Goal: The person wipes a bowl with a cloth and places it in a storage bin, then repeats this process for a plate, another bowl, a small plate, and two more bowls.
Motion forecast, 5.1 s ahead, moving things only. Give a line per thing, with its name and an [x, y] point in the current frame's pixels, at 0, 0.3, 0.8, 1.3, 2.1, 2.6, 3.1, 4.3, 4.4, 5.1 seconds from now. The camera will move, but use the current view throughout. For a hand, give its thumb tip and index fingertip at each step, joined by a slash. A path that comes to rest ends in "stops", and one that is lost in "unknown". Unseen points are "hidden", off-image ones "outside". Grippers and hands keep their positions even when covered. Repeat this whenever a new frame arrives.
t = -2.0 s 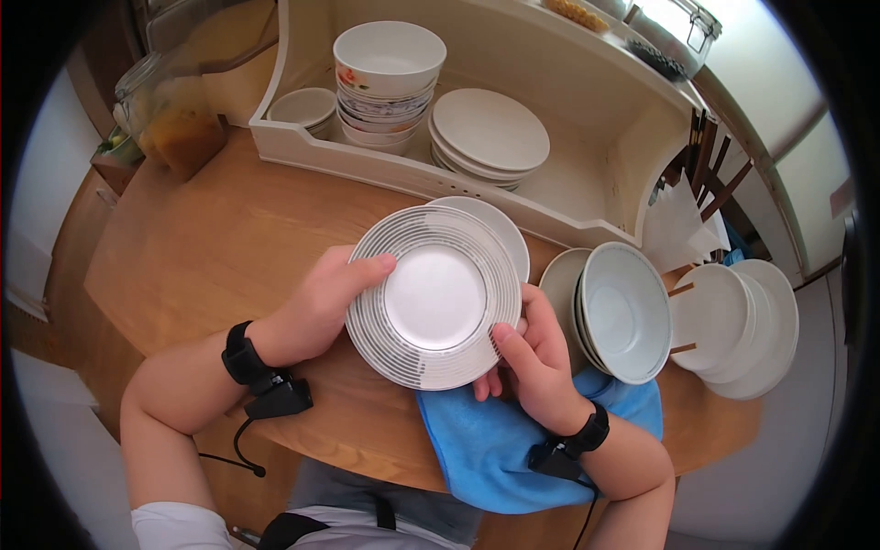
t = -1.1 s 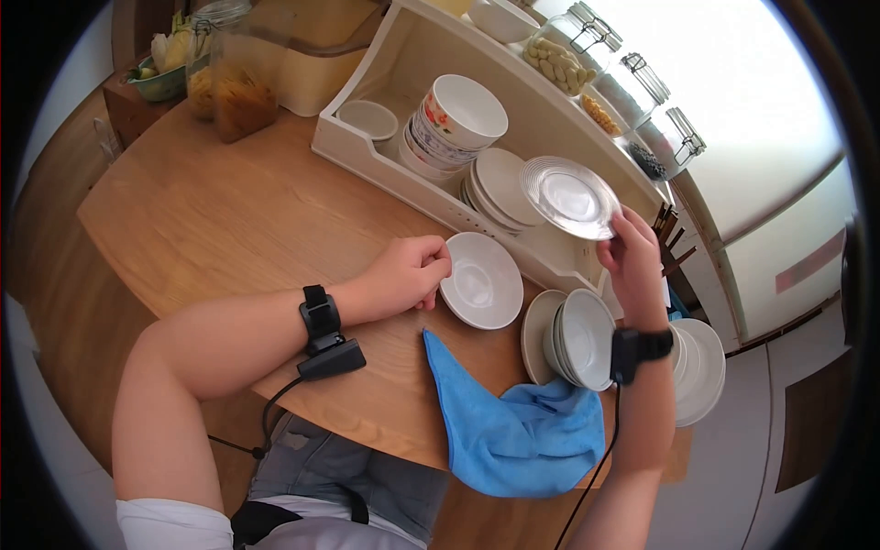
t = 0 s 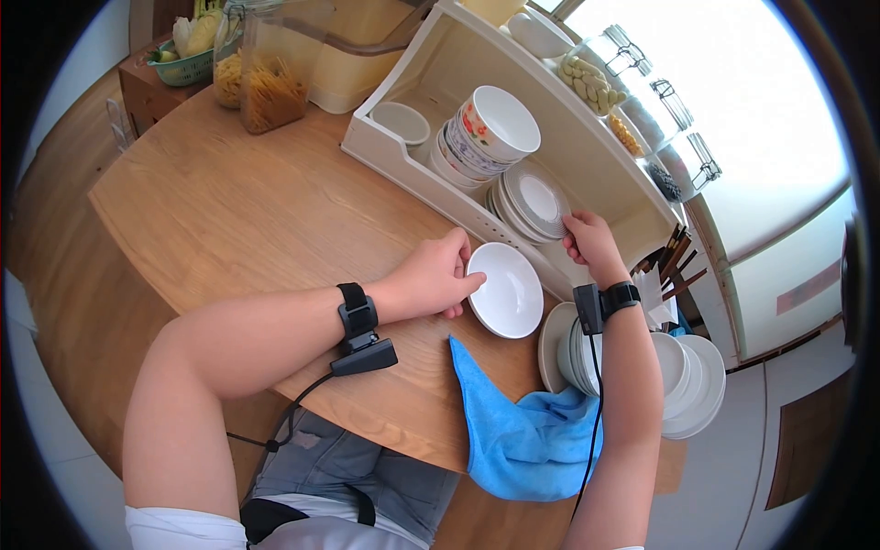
shallow white bowl: [503, 290] [498, 295] [482, 263] [419, 311] [405, 364] [402, 386] [421, 347] [418, 367] [417, 374] [440, 326]
blue cloth: [524, 440] [524, 440] [509, 442] [526, 432] [514, 431] [512, 431] [513, 424] [512, 427] [511, 428] [517, 418]
left hand: [480, 278]/[467, 266] [470, 281]/[466, 266] [464, 261]/[470, 247] [465, 247]/[473, 254] [503, 312]/[475, 315] [488, 337]/[479, 337] [497, 276]/[487, 288] [508, 285]/[485, 309] [513, 295]/[485, 319] [493, 270]/[484, 268]
right hand: [567, 217]/[564, 220] [569, 260]/[565, 261] [473, 381]/[485, 367] [525, 349]/[530, 350] [495, 367]/[512, 345] [497, 368]/[513, 351] [509, 358]/[509, 332] [507, 361]/[506, 334] [507, 363]/[503, 337] [516, 354]/[516, 315]

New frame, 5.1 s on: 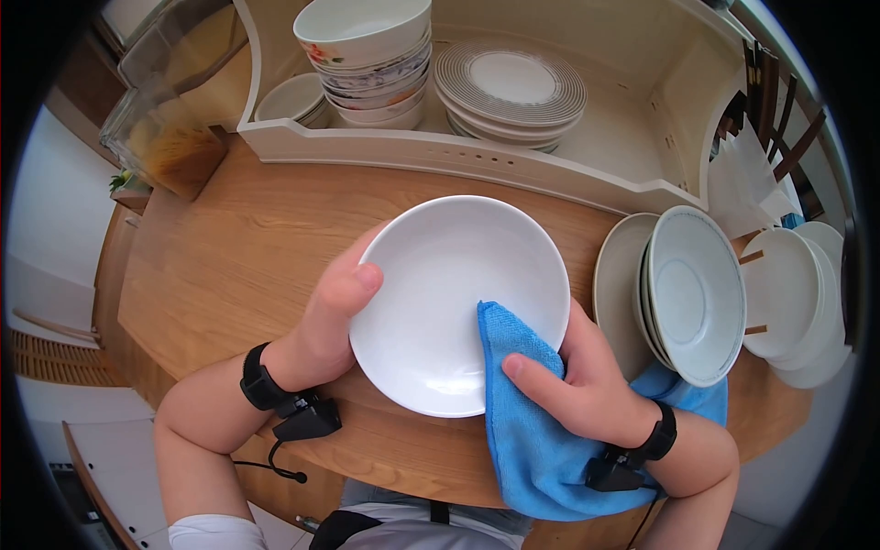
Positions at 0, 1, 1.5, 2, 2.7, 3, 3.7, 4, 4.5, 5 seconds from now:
shallow white bowl: [459, 305] [453, 323] [459, 299] [444, 324] stops
left hand: [371, 262]/[432, 231] [339, 245]/[430, 279] [339, 257]/[437, 266] [339, 223]/[436, 255] [363, 238]/[438, 265] [362, 244]/[440, 270] [364, 257]/[447, 257] [365, 255]/[447, 256] unknown
right hand: [513, 366]/[516, 287] [514, 359]/[519, 291] [514, 357]/[518, 285] [511, 361]/[513, 305] stops

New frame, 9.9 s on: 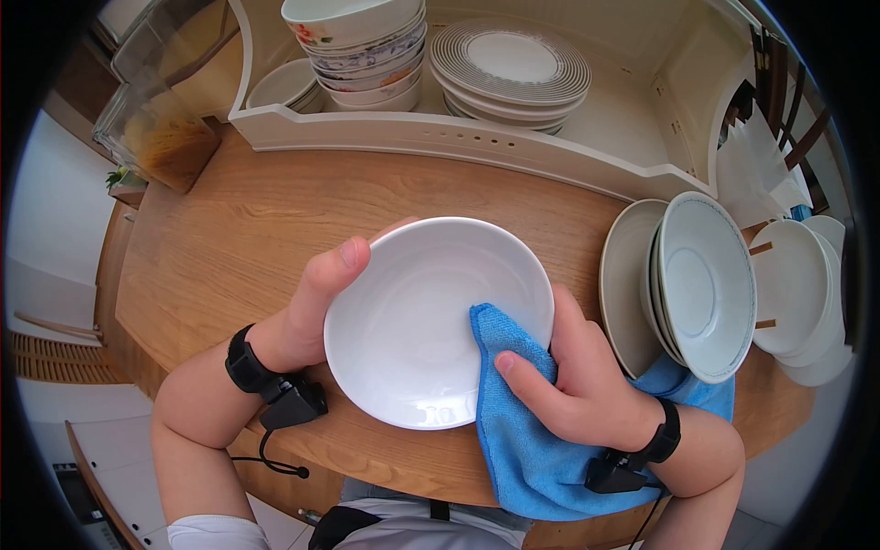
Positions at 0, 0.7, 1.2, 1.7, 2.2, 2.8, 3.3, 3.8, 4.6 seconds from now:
left hand: [360, 236]/[450, 245] [358, 235]/[449, 244] [360, 237]/[448, 243] [359, 234]/[445, 246] [354, 222]/[438, 252] [353, 221]/[434, 254] unknown

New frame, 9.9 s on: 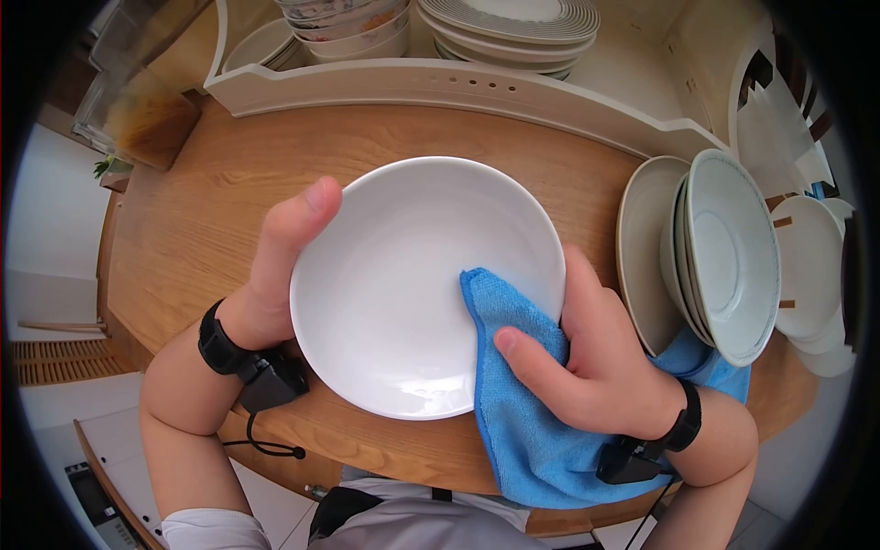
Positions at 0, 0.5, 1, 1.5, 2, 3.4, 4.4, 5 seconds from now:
shallow white bowl: [428, 287] [425, 289] [412, 323] [413, 390] [429, 329] [452, 319] [438, 335] [441, 340]
blue cloth: [539, 434] [540, 436] [531, 446] [527, 457] [537, 449] [536, 444] [527, 449] [523, 450]
left hand: [301, 165]/[410, 209] [312, 167]/[419, 211] [355, 192]/[452, 233] [378, 305]/[465, 312] [324, 176]/[458, 225] [359, 204]/[488, 257] [363, 210]/[469, 304] [386, 210]/[471, 310]
right hand: [509, 341]/[519, 261] [506, 338]/[519, 264] [496, 351]/[494, 277] [492, 367]/[494, 324] [507, 350]/[502, 277] [523, 333]/[521, 278] [512, 347]/[505, 310] [508, 350]/[499, 321]

